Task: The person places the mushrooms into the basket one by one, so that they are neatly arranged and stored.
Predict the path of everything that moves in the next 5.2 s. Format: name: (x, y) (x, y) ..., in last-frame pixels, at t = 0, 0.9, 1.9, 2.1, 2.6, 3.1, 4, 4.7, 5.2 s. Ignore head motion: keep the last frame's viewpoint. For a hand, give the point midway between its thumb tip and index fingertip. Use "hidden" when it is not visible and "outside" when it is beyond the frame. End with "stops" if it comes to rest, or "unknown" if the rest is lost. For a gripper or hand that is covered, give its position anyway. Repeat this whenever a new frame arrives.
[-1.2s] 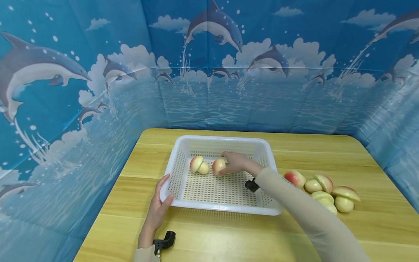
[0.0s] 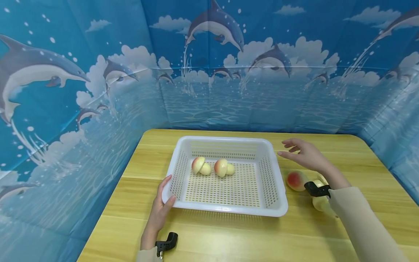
red-capped yellow toy mushroom: (297, 180) (297, 180) (296, 180) (296, 179) (295, 177) (294, 176) (295, 173) (296, 170) (298, 164)
right hand: (287, 148) (301, 175) (300, 181) (301, 180) (300, 178) (298, 177) (299, 174) (300, 170) (302, 164)

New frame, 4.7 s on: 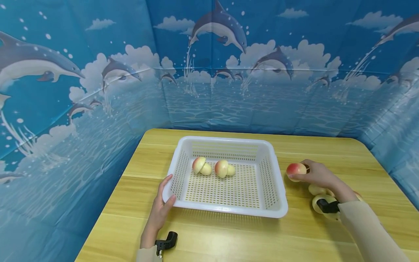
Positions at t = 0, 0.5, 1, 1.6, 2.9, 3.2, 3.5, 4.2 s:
red-capped yellow toy mushroom: (297, 172) (298, 166) (298, 158) (292, 152) (268, 149) (264, 149) (259, 151) (256, 155)
right hand: (301, 172) (303, 166) (303, 159) (296, 153) (271, 151) (267, 151) (262, 153) (259, 158)

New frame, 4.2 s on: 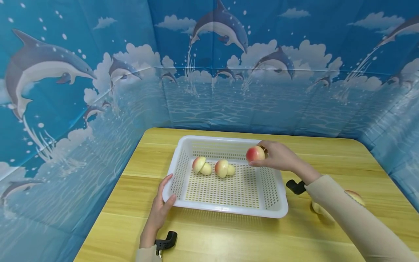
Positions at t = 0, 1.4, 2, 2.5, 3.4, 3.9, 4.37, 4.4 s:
red-capped yellow toy mushroom: (256, 155) (244, 158) (243, 162) (242, 165) (244, 168) stops
right hand: (259, 158) (250, 161) (248, 165) (247, 165) (248, 169) stops

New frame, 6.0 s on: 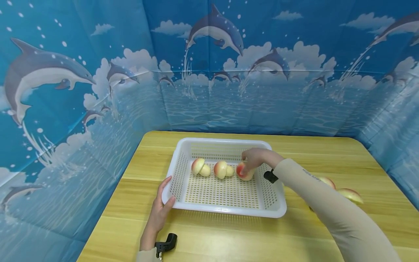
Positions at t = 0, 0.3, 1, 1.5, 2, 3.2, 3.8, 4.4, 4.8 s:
red-capped yellow toy mushroom: (325, 183) (325, 183) (325, 183) (325, 183) (325, 183) (325, 183) (314, 182) stops
right hand: (248, 166) (250, 159) (268, 141) (296, 145) (317, 159) (325, 179) stops

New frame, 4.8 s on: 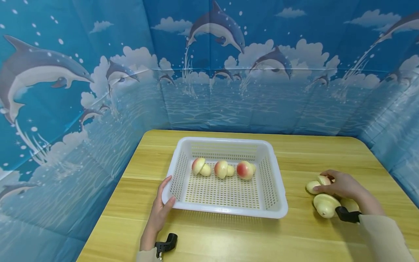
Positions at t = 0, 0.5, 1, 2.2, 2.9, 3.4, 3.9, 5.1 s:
red-capped yellow toy mushroom: (319, 184) (318, 184) (318, 184) (317, 182) (316, 180) (316, 180) (314, 176) (306, 165)
right hand: (325, 181) (325, 181) (325, 181) (324, 179) (322, 178) (321, 177) (318, 173) (311, 163)

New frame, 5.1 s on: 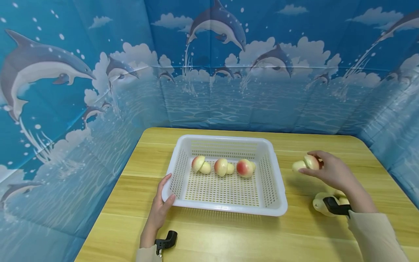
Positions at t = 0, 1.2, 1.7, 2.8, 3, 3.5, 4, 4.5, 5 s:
red-capped yellow toy mushroom: (306, 164) (296, 154) (286, 150) (261, 145) (257, 145) (245, 145) (228, 147) (217, 153) (208, 161)
right hand: (310, 161) (300, 151) (289, 147) (264, 145) (259, 146) (246, 146) (230, 148) (220, 154) (211, 162)

